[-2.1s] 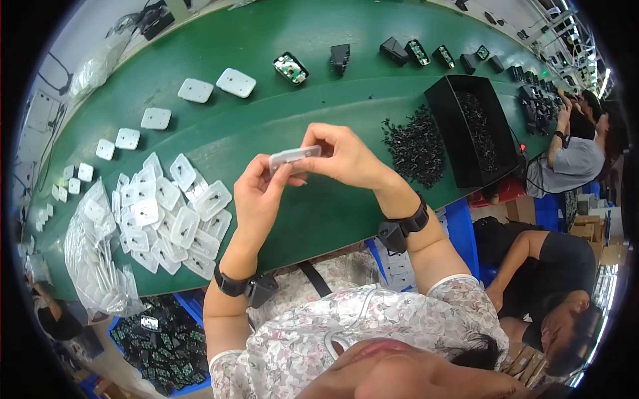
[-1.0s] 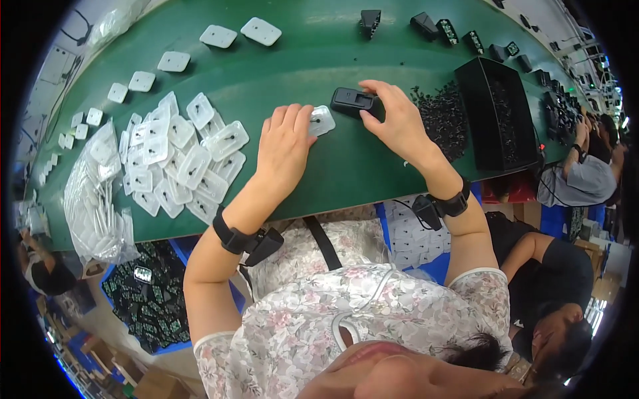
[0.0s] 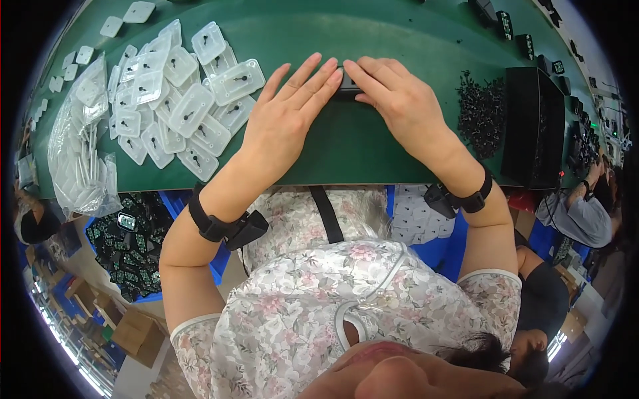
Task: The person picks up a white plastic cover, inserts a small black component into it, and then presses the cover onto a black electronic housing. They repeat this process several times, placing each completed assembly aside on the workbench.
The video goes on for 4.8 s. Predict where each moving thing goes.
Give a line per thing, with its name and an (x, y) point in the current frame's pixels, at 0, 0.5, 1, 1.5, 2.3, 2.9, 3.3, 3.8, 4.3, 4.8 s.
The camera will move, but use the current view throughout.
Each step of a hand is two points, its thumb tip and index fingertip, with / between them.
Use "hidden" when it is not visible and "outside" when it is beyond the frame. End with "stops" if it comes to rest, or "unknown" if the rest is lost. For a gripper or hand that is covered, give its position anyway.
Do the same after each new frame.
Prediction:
white plastic cover: (353, 79) (358, 52) outside outside outside stops
black electronic housing: (346, 84) (344, 34) outside outside outside stops
white plastic cover: hidden hidden hidden hidden (90, 98) (336, 30) (402, 34) (368, 50) (369, 42) (379, 38)
left hand: (302, 106)/(337, 73) (338, 64)/(326, 42) (194, 85)/(174, 72) (85, 163)/(81, 165) (90, 116)/(84, 109) (323, 37)/(323, 16) (392, 42)/(386, 30) (370, 62)/(365, 43) (366, 45)/(380, 38) (368, 46)/(373, 30)
right hand: (365, 95)/(352, 64) (369, 53)/(367, 29) outside outside (475, 91)/(482, 87) (486, 80)/(488, 75) (445, 15)/(444, 16) (407, 27)/(409, 24) (390, 44)/(393, 33) (388, 46)/(393, 43)

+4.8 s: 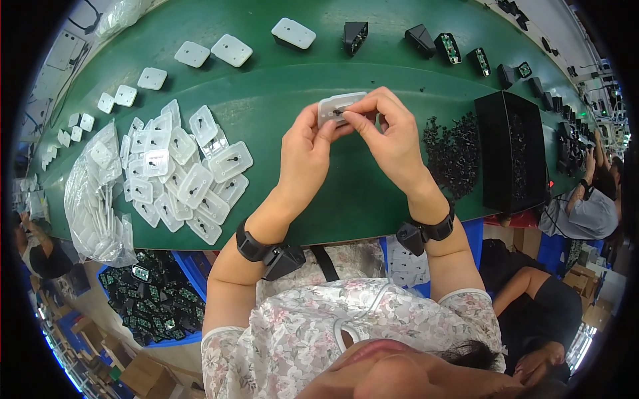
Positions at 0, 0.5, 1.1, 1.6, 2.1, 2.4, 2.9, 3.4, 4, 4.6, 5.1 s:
white plastic cover: (340, 109) (343, 107) (348, 118) (313, 111) (316, 133) (322, 131) (312, 156) (311, 137) (309, 112) (332, 42) (323, 38)
small black pin: (338, 111) (337, 115) (344, 120) (308, 108) (316, 121) (321, 130) hidden hidden (307, 107) (328, 43) (319, 37)
black electronic housing: (354, 37) (354, 37) (354, 37) (354, 37) (346, 67) (360, 103) (310, 148) (315, 139) (324, 89) (332, 50) (320, 50)
left hand: (332, 118)/(336, 102) (335, 118)/(336, 113) (340, 125)/(344, 115) (295, 96)/(295, 97) (326, 107)/(302, 98) (325, 137)/(314, 110) (283, 144)/(301, 113) (289, 156)/(311, 126) (315, 115)/(313, 118) (130, 189)/(124, 182) (106, 210)/(100, 210)
right hand: (348, 116)/(352, 112) (344, 118)/(350, 116) (349, 123)/(357, 113) (364, 43)/(359, 22) (369, 64)/(363, 44) (381, 100)/(379, 78) (342, 135)/(324, 114) (346, 140)/(325, 121) (335, 110)/(328, 86) (365, 24)/(361, 20) (392, 18)/(386, 10)

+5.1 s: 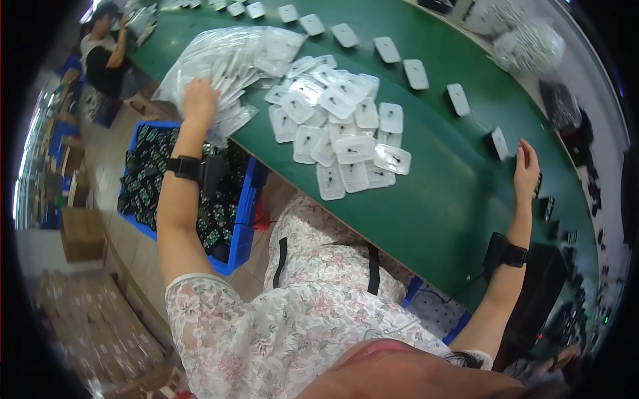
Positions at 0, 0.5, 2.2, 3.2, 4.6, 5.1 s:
white plastic cover: hidden hidden (459, 185) (466, 182) (465, 194) (432, 176)
small black pin: hidden hidden hidden (466, 185) (460, 192) (434, 174)
left hand: (215, 90)/(209, 83) (189, 66)/(185, 63) (453, 188)/(469, 186) (460, 184)/(463, 179) (458, 192)/(459, 192) (441, 155)/(441, 155)
right hand: (521, 147)/(521, 139) (543, 216)/(544, 211) (466, 190)/(472, 184) (469, 195)/(472, 195) (464, 198)/(472, 198) (505, 164)/(512, 168)

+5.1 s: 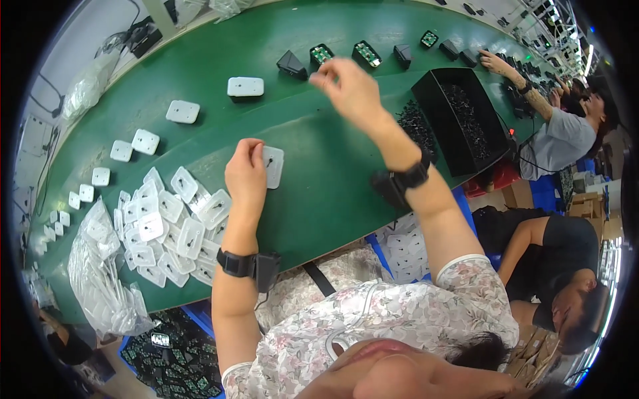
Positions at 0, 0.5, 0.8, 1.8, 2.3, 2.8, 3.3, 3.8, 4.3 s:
white plastic cover: (271, 167) (284, 163) (280, 167) (274, 178) (281, 186) (277, 201) (279, 189) (282, 176) (266, 102)
small black pin: (271, 163) hidden hidden hidden (284, 182) (286, 177) (288, 171) (290, 165) hidden
black electronic housing: (292, 66) (283, 77) (293, 80) (314, 123) (302, 143) (274, 191) (278, 187) (271, 167) (256, 93)
left hand: (256, 144)/(258, 144) (290, 173)/(274, 145) (278, 183)/(274, 154) (271, 186)/(275, 169) (277, 189)/(280, 162) (256, 204)/(269, 173) (276, 203)/(272, 172) (283, 172)/(278, 168) (270, 173)/(252, 153)
right hand: (312, 80)/(325, 72) (277, 84)/(272, 71) (282, 85)/(278, 73) (319, 107)/(315, 96) (321, 141)/(309, 124) (299, 177)/(278, 168) (298, 172)/(277, 164) (292, 152)/(281, 142) (276, 88)/(265, 72)

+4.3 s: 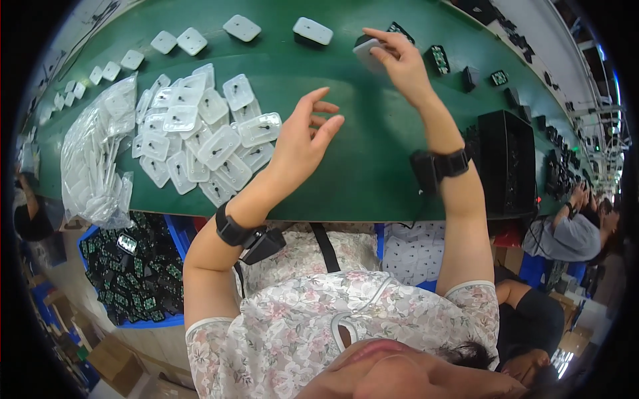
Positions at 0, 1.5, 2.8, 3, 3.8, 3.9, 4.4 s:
white plastic cover: (370, 55) (357, 35) stops
white plastic cover: hidden hidden (358, 122) (359, 105) (359, 102) (363, 105) (356, 109)
left hand: (337, 120)/(325, 94) (90, 162)/(82, 166) (347, 109)/(355, 101) (350, 108)/(352, 89) (352, 108)/(351, 108) (352, 110)/(352, 110) (337, 100)/(341, 101)
right hand: (373, 50)/(369, 31) (447, 95)/(447, 90) (369, 110)/(370, 107) (374, 110)/(377, 109) (372, 108)/(381, 103) (373, 107)/(384, 100) (361, 99)/(367, 90)

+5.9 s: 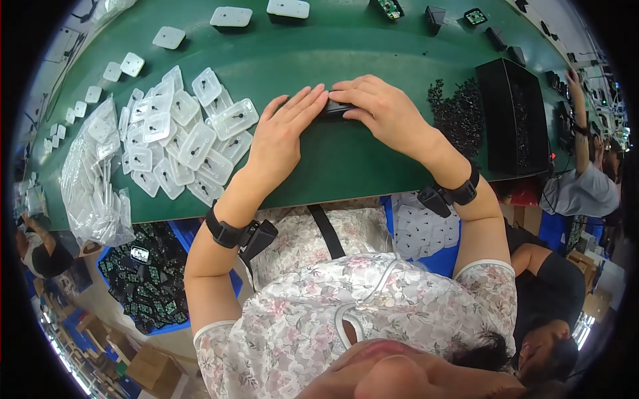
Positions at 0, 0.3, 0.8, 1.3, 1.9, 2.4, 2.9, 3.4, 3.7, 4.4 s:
white plastic cover: (334, 116) (338, 104) (345, 84) (341, 8) (325, 4) stops
small black pin: hidden hidden (340, 81) hidden hidden (317, 3) stops
black electronic housing: (336, 106) (332, 103) (335, 69) (328, 44) (321, 16) stops
white plastic cover: hidden hidden hidden hidden hidden hidden (76, 179) (320, 86) (314, 84) (328, 84)
left hand: (297, 122)/(324, 93) (299, 128)/(325, 94) (331, 101)/(318, 77) (188, 148)/(172, 131) (109, 186)/(98, 186) (97, 197)/(94, 191) (76, 169)/(70, 163) (297, 75)/(313, 57) (299, 77)/(309, 68) (321, 88)/(325, 78)
right hand: (351, 113)/(336, 95) (356, 115)/(337, 96) (350, 80)/(347, 50) (344, 4)/outside outside (445, 37)/(444, 30) (432, 77)/(436, 73) (415, 54)/(418, 50) (331, 65)/(329, 63) (337, 84)/(339, 80)

